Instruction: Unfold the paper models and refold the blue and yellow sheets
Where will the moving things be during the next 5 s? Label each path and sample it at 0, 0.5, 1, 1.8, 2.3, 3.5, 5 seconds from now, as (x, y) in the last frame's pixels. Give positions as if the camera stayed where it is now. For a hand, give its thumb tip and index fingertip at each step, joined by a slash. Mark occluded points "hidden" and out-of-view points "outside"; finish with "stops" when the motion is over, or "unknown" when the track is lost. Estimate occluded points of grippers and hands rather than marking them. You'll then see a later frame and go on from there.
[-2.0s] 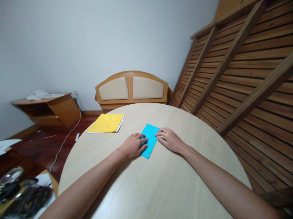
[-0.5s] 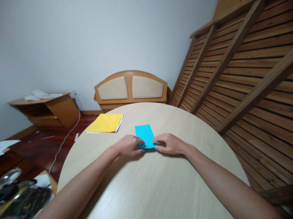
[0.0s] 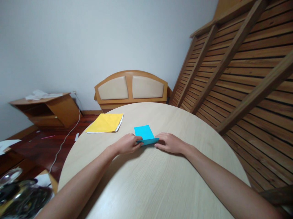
blue paper sheet: (146, 136) (148, 138) (147, 137) (150, 141) (151, 141) stops
left hand: (143, 144)/(139, 147) (144, 138)/(140, 141) (142, 136)/(141, 125) (148, 146)/(150, 135) (151, 153)/(154, 141) (151, 150)/(153, 145) (152, 149)/(155, 139)
right hand: (155, 146)/(153, 144) (155, 143)/(154, 143) (155, 142)/(152, 128) (152, 146)/(148, 136) (152, 147)/(149, 135) (156, 152)/(151, 137) (157, 141)/(152, 139)

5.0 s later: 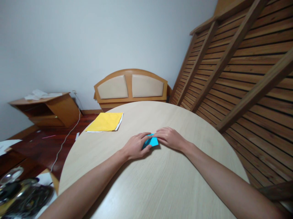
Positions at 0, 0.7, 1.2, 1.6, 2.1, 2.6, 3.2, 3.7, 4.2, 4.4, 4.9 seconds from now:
blue paper sheet: (152, 141) (150, 135) (151, 133) (151, 132) (151, 133) (152, 132) (154, 138) (154, 138) (154, 138) (154, 139) (154, 141)
left hand: (151, 147)/(155, 137) (148, 138)/(151, 138) (145, 134)/(146, 135) (144, 134)/(146, 133) (147, 138)/(150, 139) (144, 137)/(147, 138) (144, 141)/(147, 142) stops
right hand: (156, 139)/(151, 138) (153, 138)/(151, 138) (158, 132)/(157, 132) (158, 133)/(157, 133) (155, 137)/(154, 138) (159, 134)/(158, 135) (159, 149)/(153, 138) (159, 148)/(154, 139) (159, 147)/(153, 139) (160, 146)/(153, 139) (159, 140)/(154, 140)

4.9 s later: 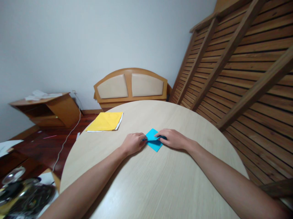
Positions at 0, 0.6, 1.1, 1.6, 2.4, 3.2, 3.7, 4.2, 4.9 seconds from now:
blue paper sheet: (154, 140) (155, 141) (153, 141) (152, 142) (150, 142) (152, 148) (155, 150) (155, 151) (153, 148)
left hand: (145, 141)/(146, 141) (145, 135)/(145, 134) (146, 134)/(145, 127) (147, 136)/(149, 132) (145, 135)/(147, 131) (148, 138)/(152, 135) (149, 139)/(153, 136) (149, 139)/(152, 138) (147, 137)/(148, 137)
right hand: (159, 139)/(154, 138) (159, 133)/(157, 131) (159, 129)/(159, 120) (162, 127)/(163, 121) (162, 126)/(162, 123) (156, 136)/(155, 135) (156, 135)/(155, 136) (154, 136)/(154, 136) (158, 132)/(158, 132)

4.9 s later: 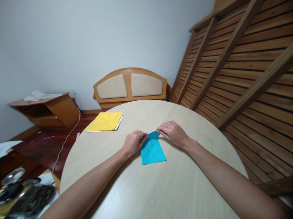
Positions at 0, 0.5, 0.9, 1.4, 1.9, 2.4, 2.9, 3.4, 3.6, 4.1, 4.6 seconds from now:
blue paper sheet: (153, 148) (153, 147) (154, 147) (153, 147) (152, 139) (153, 137) (151, 132) (153, 131) (152, 135) (151, 138) (151, 141)
left hand: (147, 137)/(148, 136) (146, 136)/(147, 136) (146, 137)/(148, 134) (146, 137)/(148, 137) (141, 130)/(143, 131) (142, 132)/(143, 129) (142, 130)/(142, 131) (145, 131)/(145, 132) (146, 130)/(144, 130) (146, 131)/(144, 133) (148, 132)/(144, 135)
right hand: (157, 131)/(157, 132) (162, 128)/(158, 127) (164, 126)/(158, 126) (165, 124)/(160, 123) (156, 138)/(152, 133) (158, 153)/(151, 131) (158, 135)/(154, 132) (160, 128)/(159, 127) (159, 129)/(158, 127) (158, 132)/(159, 131) (157, 135)/(158, 132)

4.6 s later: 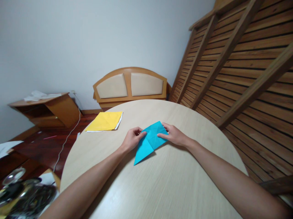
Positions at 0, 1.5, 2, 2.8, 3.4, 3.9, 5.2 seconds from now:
blue paper sheet: (151, 141) (150, 146) (149, 146) (157, 156) (156, 154) (149, 146) (150, 146)
left hand: (148, 132)/(144, 135) (146, 134)/(147, 135) (148, 135)/(147, 136) (155, 139)/(149, 144) (153, 139)/(149, 143) (146, 134)/(143, 138) (145, 134)/(142, 138)
right hand: (157, 135)/(158, 132) (165, 139)/(158, 139) (158, 137)/(157, 137) (152, 141)/(153, 144) (153, 140)/(157, 144) (159, 134)/(162, 139) (160, 131)/(164, 137)

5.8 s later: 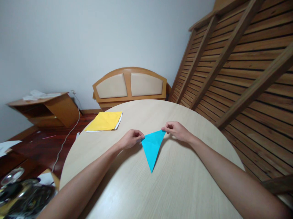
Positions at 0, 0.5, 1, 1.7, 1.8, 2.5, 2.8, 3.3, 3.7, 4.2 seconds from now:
blue paper sheet: (152, 146) (154, 132) (155, 130) (154, 132) (154, 132) (150, 125) (150, 127) stops
left hand: (147, 137)/(144, 141) (146, 128)/(144, 131) (146, 130)/(146, 132) (150, 135)/(147, 141) (149, 135)/(146, 140) (152, 133)/(151, 127) (153, 132)/(151, 126) (153, 133)/(152, 128) stops
right hand: (161, 128)/(165, 132) (153, 131)/(152, 129) (156, 128)/(155, 131) (154, 132)/(154, 130) (155, 131)/(155, 130) (153, 132)/(150, 127) (152, 134)/(148, 125) (151, 135)/(149, 126) (152, 134)/(151, 130) (153, 135)/(152, 137)

